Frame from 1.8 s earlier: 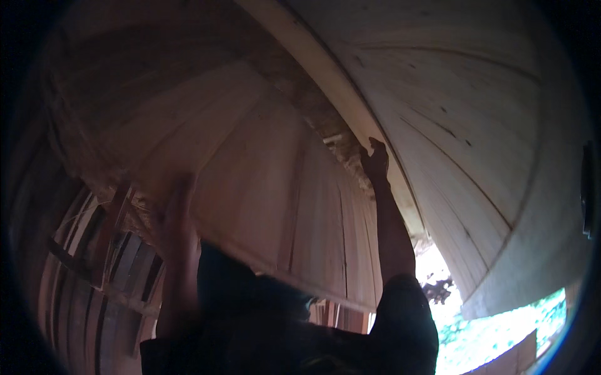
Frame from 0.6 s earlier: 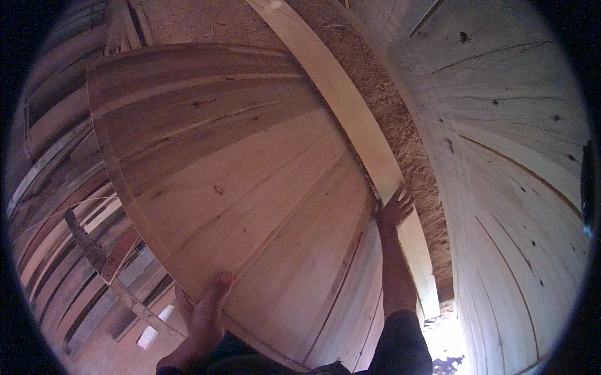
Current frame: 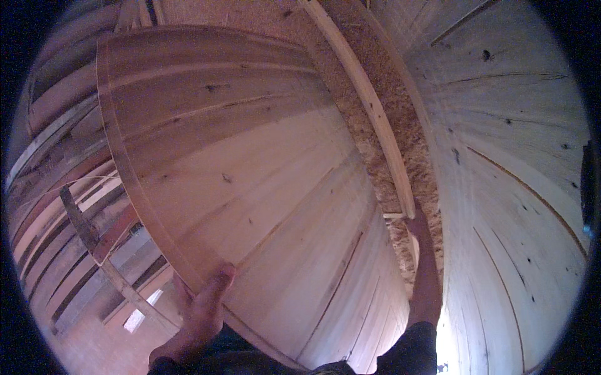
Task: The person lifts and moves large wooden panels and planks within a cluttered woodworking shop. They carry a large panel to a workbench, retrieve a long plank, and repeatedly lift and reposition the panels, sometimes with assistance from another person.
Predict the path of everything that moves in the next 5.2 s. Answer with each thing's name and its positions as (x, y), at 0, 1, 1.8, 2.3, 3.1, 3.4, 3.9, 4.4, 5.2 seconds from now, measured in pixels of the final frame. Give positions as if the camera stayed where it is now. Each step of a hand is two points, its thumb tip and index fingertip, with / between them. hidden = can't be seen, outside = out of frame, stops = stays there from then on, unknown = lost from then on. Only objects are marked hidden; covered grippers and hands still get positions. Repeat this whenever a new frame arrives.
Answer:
large wooden panel of joined boards: (268, 192) (310, 231) (354, 323) (362, 339) (377, 372) (382, 365) (367, 350) (336, 306) (320, 280)
long narrow grooved wooden plank: (383, 131) (402, 192) (402, 192) (402, 192) (402, 192) (402, 192) (402, 192) (402, 192) (426, 198)
left hand: (225, 269)/(202, 250) (213, 226)/(213, 210) (165, 147)/(178, 135) (115, 170)/(122, 127) (51, 166)/(52, 108) (46, 147)/(57, 73) (109, 153)/(126, 114) (197, 168)/(202, 151) (206, 219)/(191, 189)
right hand: (401, 219)/(413, 197) (401, 291)/(414, 287) outside/(349, 365) outside outside outside outside (374, 374)/(370, 373) (424, 249)/(431, 243)

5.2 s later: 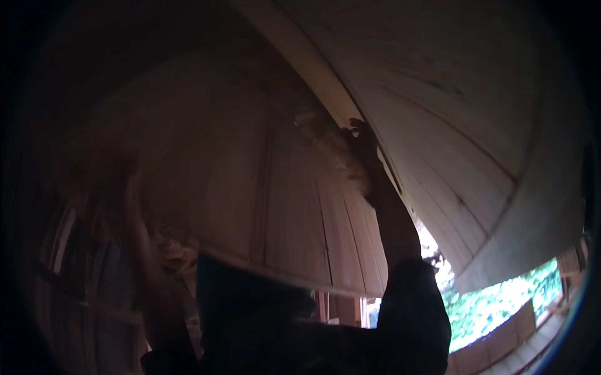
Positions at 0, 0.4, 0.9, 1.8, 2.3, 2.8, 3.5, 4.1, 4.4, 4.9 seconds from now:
large wooden panel of joined boards: (249, 183) (185, 139) (180, 129) (185, 143) (206, 172) (211, 171) (194, 154) (193, 150) (196, 164) (273, 193)
long narrow grooved wooden plank: (333, 94) (296, 47) (280, 45) (286, 69) (326, 83) (309, 76) (293, 56) (317, 56) (332, 87) (332, 87)
left hand: (132, 173)/(114, 160) (139, 217)/(118, 217) (131, 201)/(114, 209) (125, 224)/(118, 219) (113, 249)/(109, 235) (108, 241)/(104, 228) (116, 232)/(105, 228) (127, 231)/(123, 221) (128, 235)/(124, 220) (123, 155)/(116, 143)
right hand: (345, 131)/(350, 124) (319, 95)/(340, 81) (320, 96)/(338, 81) (322, 121)/(328, 112) (347, 114)/(353, 98) (323, 94)/(328, 79) (305, 70)/(313, 61) (334, 87)/(346, 73) (352, 150)/(364, 145) (375, 263)/(387, 263)

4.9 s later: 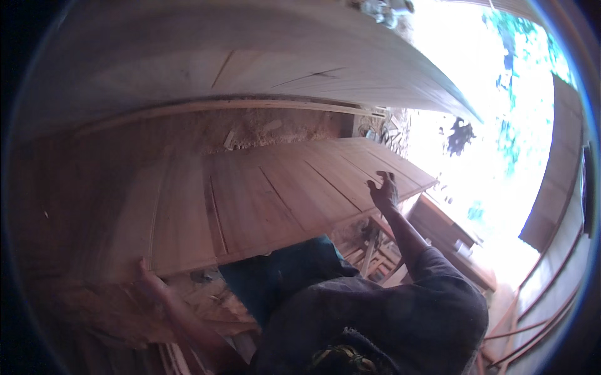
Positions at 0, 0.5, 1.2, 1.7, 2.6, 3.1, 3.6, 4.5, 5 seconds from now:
large wooden panel of joined boards: (244, 206) (253, 203) (283, 192) (288, 189) (295, 179) (315, 161) (308, 148) stops
left hand: (143, 260)/(138, 259) (160, 272)/(142, 259) (134, 255)/(139, 251) (118, 262)/(115, 258) (74, 249)/(80, 243) (65, 265)/(55, 245) (52, 244)/(55, 238) (51, 234)/(58, 232) (47, 220)/(51, 221)
right hand: (369, 184)/(381, 174) (360, 202)/(355, 209) (355, 198)/(342, 205) (361, 200)/(352, 205) (395, 191)/(385, 195) (404, 185)/(392, 188) (402, 173)/(391, 174) (399, 166)/(387, 166) (398, 161)/(386, 160)

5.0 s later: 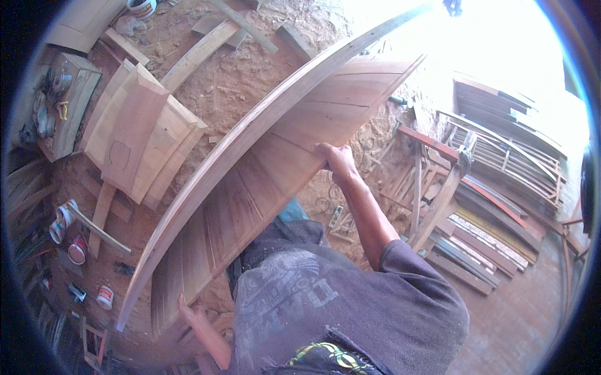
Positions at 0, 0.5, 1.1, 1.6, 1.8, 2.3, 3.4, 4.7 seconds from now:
large wooden panel of joined boards: (261, 178) (260, 177) (259, 176) (239, 199) (233, 203) (216, 215) (209, 204) (181, 165)
left hand: (179, 293)/(180, 292) (177, 294)/(178, 292) (176, 288)/(178, 286) (180, 277)/(180, 276) (179, 272)/(179, 271) (173, 284)/(167, 289) (166, 276)/(155, 275) (160, 239)/(148, 234)
right hand: (321, 146)/(317, 146) (316, 146)/(314, 145) (315, 140)/(315, 138) (313, 137)/(314, 137) (314, 133)/(314, 132) (317, 123)/(316, 122) (304, 106)/(303, 102) (250, 249)/(248, 248)

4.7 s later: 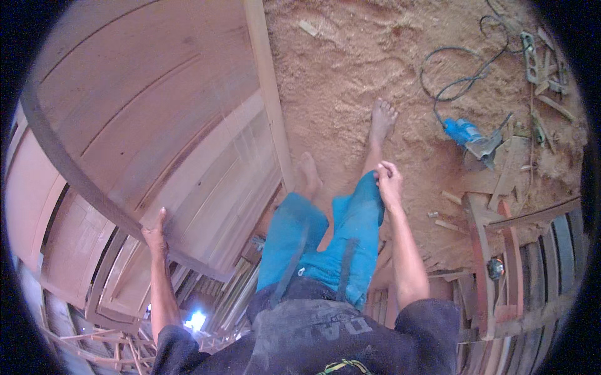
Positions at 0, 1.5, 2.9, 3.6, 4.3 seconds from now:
large wooden panel of joined boards: (160, 122) (180, 140) (150, 87) (172, 120) (190, 150)
left hand: (162, 211)/(157, 209) (169, 241)/(154, 236) (185, 239)/(176, 232) (182, 235)/(172, 230) (172, 239)/(168, 234)
right hand: (380, 167)/(380, 165) (266, 194)/(277, 189) (231, 114)/(245, 95) (353, 186)/(356, 182) (277, 206)/(278, 205)

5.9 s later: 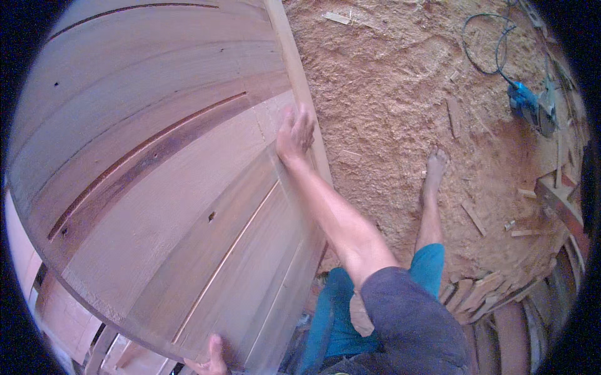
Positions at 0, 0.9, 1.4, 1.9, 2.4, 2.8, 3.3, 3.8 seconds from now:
large wooden panel of joined boards: (169, 131) (159, 43) (228, 140) (201, 138) (97, 115) (86, 80) (48, 104) (61, 61)
left hand: (217, 336)/(205, 329) (237, 316)/(229, 299) (279, 274)/(274, 262) (259, 249)/(249, 237) (106, 62)/(121, 88) (92, 66)/(110, 87) (59, 135)/(78, 137) (59, 105)/(91, 111)
right hand: (287, 113)/(305, 109) (504, 230)/(508, 231) (521, 55)/(511, 50) unknown

